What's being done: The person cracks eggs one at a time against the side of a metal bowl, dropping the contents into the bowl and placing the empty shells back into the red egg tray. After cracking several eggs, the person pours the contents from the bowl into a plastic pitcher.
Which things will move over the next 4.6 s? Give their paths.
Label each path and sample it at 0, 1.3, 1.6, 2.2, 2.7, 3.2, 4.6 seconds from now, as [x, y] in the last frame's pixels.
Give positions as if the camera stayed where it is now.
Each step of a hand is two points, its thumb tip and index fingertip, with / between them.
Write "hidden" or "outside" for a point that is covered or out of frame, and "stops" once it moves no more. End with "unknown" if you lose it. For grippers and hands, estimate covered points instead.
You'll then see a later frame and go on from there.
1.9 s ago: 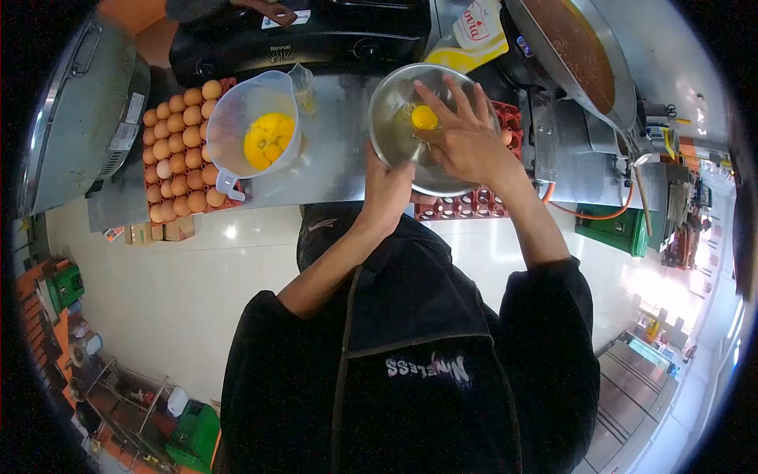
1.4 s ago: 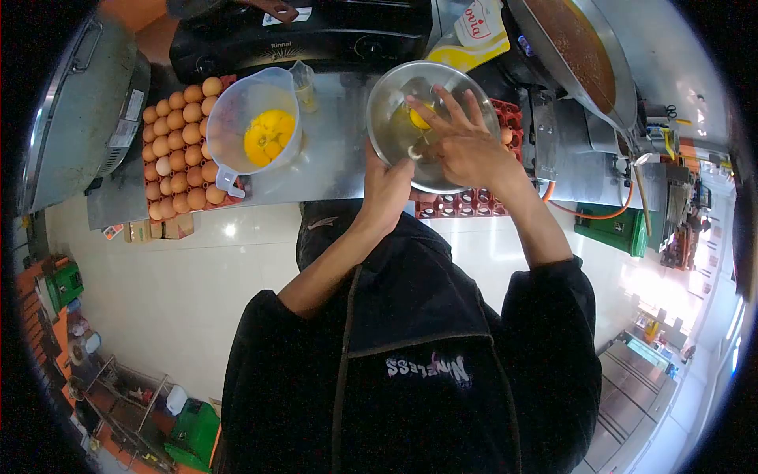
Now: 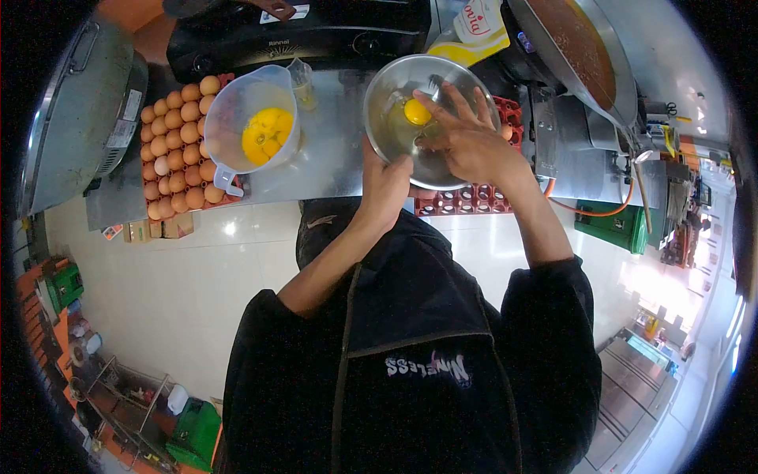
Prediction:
right hand: [447, 145]/[423, 139] [459, 150]/[438, 152] [460, 150]/[435, 145] [460, 153]/[431, 153] [457, 160]/[424, 157] [455, 158]/[420, 154] [446, 153]/[422, 151]

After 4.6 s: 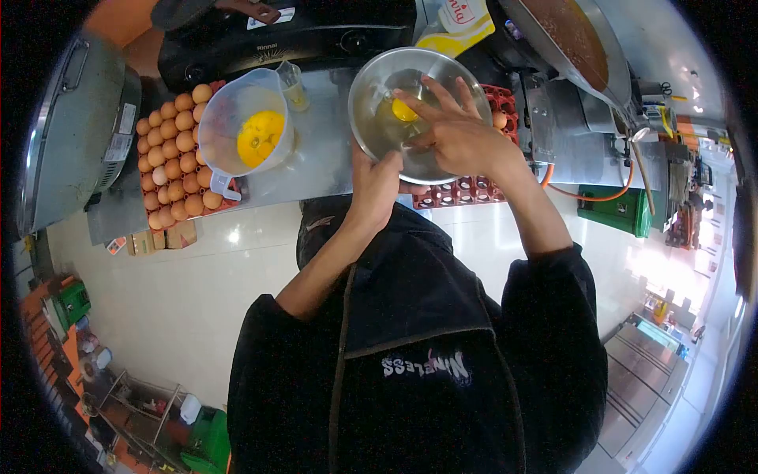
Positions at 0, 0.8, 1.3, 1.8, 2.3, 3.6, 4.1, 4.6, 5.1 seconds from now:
right hand: [437, 142]/[414, 142] [435, 149]/[412, 152] [447, 142]/[428, 142] [443, 146]/[424, 146] [442, 144]/[421, 142] [440, 144]/[420, 144] [441, 147]/[419, 149] [441, 168]/[430, 164] [443, 188]/[423, 173]

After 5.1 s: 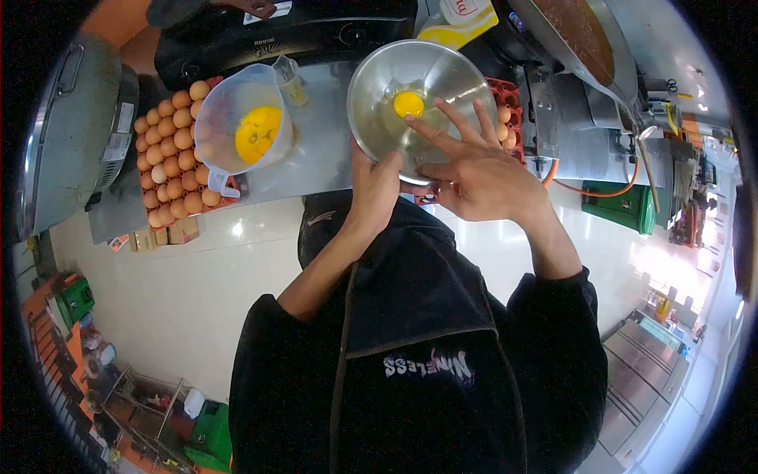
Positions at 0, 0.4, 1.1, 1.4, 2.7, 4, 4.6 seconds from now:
stainless steel mixing bowl: [420, 111] [422, 118] [384, 129] [391, 128] [405, 125] stops
left hand: [399, 151]/[380, 117] [401, 159]/[386, 125] [362, 173]/[355, 155] [369, 173]/[361, 153] [383, 169]/[367, 138] [382, 164]/[362, 133] [384, 163]/[362, 129]
right hand: [445, 185]/[424, 170] [417, 195]/[411, 174] [502, 135]/[510, 132] [521, 139]/[520, 103] [428, 152]/[424, 141] [434, 144]/[431, 136] [427, 166]/[414, 149]

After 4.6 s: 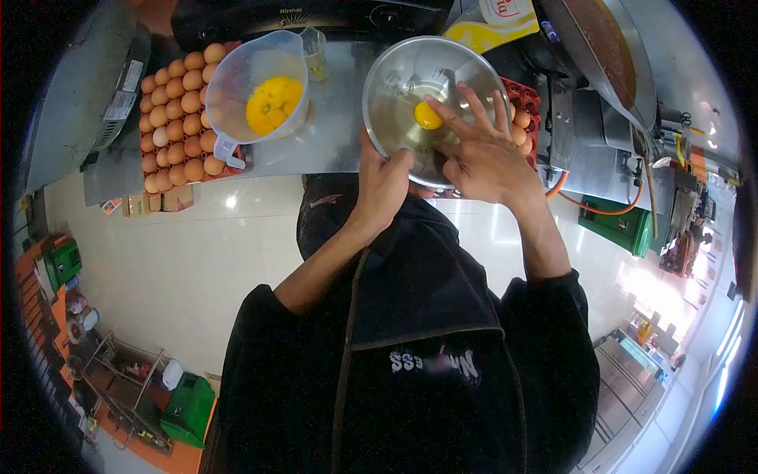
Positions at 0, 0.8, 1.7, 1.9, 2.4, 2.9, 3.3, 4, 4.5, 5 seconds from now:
stainless steel mixing bowl: [436, 111] [437, 111] [440, 114] [440, 114] [444, 115] [438, 114] [417, 105] [323, 76] [291, 75] [287, 68]
left hand: [409, 151]/[389, 113] [412, 153]/[390, 113] [414, 155]/[394, 115] [415, 155]/[393, 114] [417, 154]/[401, 118] [414, 152]/[398, 120] [389, 147]/[387, 127] [283, 137]/[283, 114] [266, 141]/[267, 129] [262, 134]/[263, 120]
right hand: [452, 160]/[439, 141] [457, 155]/[446, 138] [470, 157]/[454, 138] [469, 162]/[456, 149] [467, 157]/[458, 142] [478, 178]/[481, 176] [479, 178]/[483, 170] [537, 158]/[556, 132] [506, 150]/[529, 130] [516, 137]/[543, 121]

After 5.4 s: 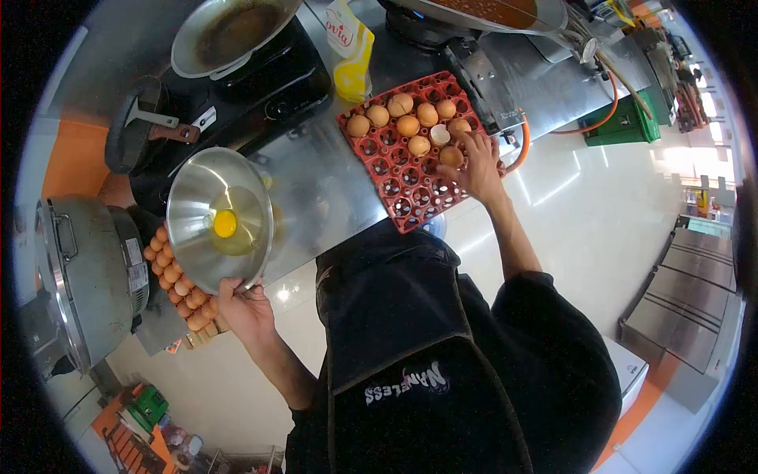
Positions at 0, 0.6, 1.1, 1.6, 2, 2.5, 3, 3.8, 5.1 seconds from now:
stainless steel mixing bowl: [219, 220] [219, 228] [221, 227] [216, 226] [218, 221] [219, 222] [210, 227] [199, 232] [168, 240]
whole brown egg: [358, 126] [358, 126] [358, 126] [358, 126] [358, 126] [358, 126] [358, 126] [358, 126] [438, 102]
left hand: [234, 274]/[231, 266] [235, 278]/[228, 268] [237, 276]/[233, 267] [233, 276]/[230, 270] [233, 273]/[230, 265] [237, 272]/[234, 265] [229, 274]/[228, 271] [215, 278]/[216, 270] [178, 286]/[162, 275]
right hand: [444, 161]/[454, 127] [410, 127]/[420, 110] [392, 107]/[397, 89] [411, 133]/[417, 109] [440, 162]/[457, 139] [386, 130]/[390, 103] [424, 118]/[437, 96] [454, 131]/[467, 115] [439, 106]/[435, 86]

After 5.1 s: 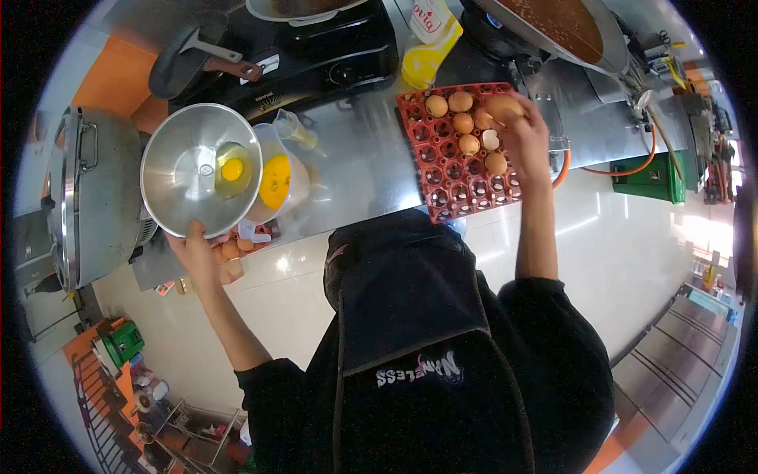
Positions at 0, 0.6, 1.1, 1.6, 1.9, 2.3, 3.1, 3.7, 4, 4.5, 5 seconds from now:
stainless steel mixing bowl: [201, 171] [223, 168] [214, 176] [215, 156] [417, 124] [429, 125] [415, 127] [401, 126] [404, 128] [403, 132] [412, 133]
whole brown egg: [503, 108] [519, 166] [518, 156] [538, 167] [513, 142] [505, 135] [520, 126] [555, 142] [532, 150] [495, 139] [486, 140]
left hand: [199, 220]/[184, 205] [216, 222]/[174, 186] [215, 226]/[175, 194] [225, 212]/[218, 196] [404, 161]/[389, 134] [423, 157]/[405, 134] [413, 161]/[391, 139] [403, 163]/[371, 144] [401, 160]/[377, 142] [401, 165]/[376, 145] [409, 172]/[385, 146]
right hand: [506, 111]/[504, 92] [530, 159]/[519, 145] [528, 141]/[518, 138] [548, 147]/[544, 144] [501, 126]/[502, 124] [500, 120]/[505, 122] [505, 108]/[510, 110] [543, 122]/[544, 124] [543, 128]/[535, 131] [506, 131]/[500, 122] [479, 133]/[489, 117]

